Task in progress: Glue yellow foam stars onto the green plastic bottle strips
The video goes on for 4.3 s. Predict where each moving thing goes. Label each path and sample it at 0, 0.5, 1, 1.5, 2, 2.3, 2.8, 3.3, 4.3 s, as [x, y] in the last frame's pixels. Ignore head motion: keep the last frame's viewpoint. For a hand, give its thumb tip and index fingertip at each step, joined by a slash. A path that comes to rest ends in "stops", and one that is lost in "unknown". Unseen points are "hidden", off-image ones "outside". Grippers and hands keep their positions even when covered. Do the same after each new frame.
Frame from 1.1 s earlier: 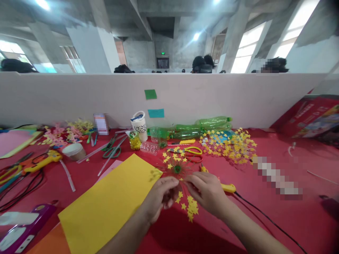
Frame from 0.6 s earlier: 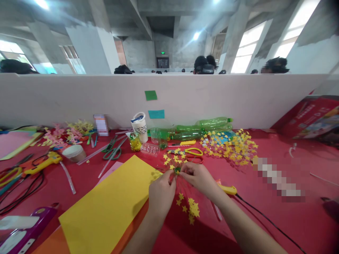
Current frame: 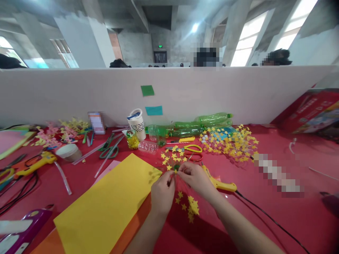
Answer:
yellow foam star: hidden hidden hidden hidden hidden hidden [158, 173] [158, 172] [190, 191]
left hand: [172, 177]/[175, 173] [174, 177]/[177, 173] [175, 176]/[179, 174] [174, 177]/[178, 174] [174, 176]/[178, 174] [172, 176]/[173, 172] [161, 174]/[164, 172] [161, 174]/[162, 172] [192, 193]/[193, 196]
right hand: [180, 173]/[180, 175] [181, 173]/[182, 175] [181, 172]/[182, 174] [181, 176]/[176, 174] [183, 174]/[179, 171] [193, 169]/[191, 170] [193, 175]/[191, 178] [186, 205]/[188, 206] [192, 189]/[190, 190]

